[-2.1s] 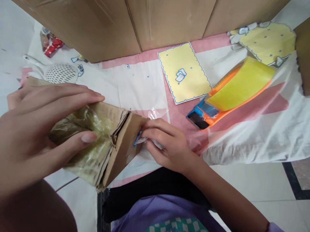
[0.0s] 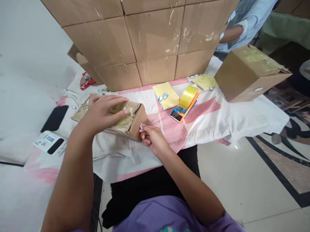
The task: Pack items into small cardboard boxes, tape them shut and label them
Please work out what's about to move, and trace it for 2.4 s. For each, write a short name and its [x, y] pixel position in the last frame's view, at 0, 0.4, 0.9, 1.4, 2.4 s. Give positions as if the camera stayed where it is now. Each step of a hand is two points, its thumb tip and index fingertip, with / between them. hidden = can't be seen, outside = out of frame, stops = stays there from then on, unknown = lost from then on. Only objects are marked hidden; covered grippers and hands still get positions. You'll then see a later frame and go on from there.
small taped cardboard box: [116, 118] [118, 119] [133, 141] [298, 117] hidden
strip of clear tape: [143, 126] [125, 155] hidden hidden hidden
right hand: [140, 122]/[141, 131] [129, 155]/[138, 161] [141, 169]/[162, 129] [280, 133]/outside [232, 12]/[236, 11]

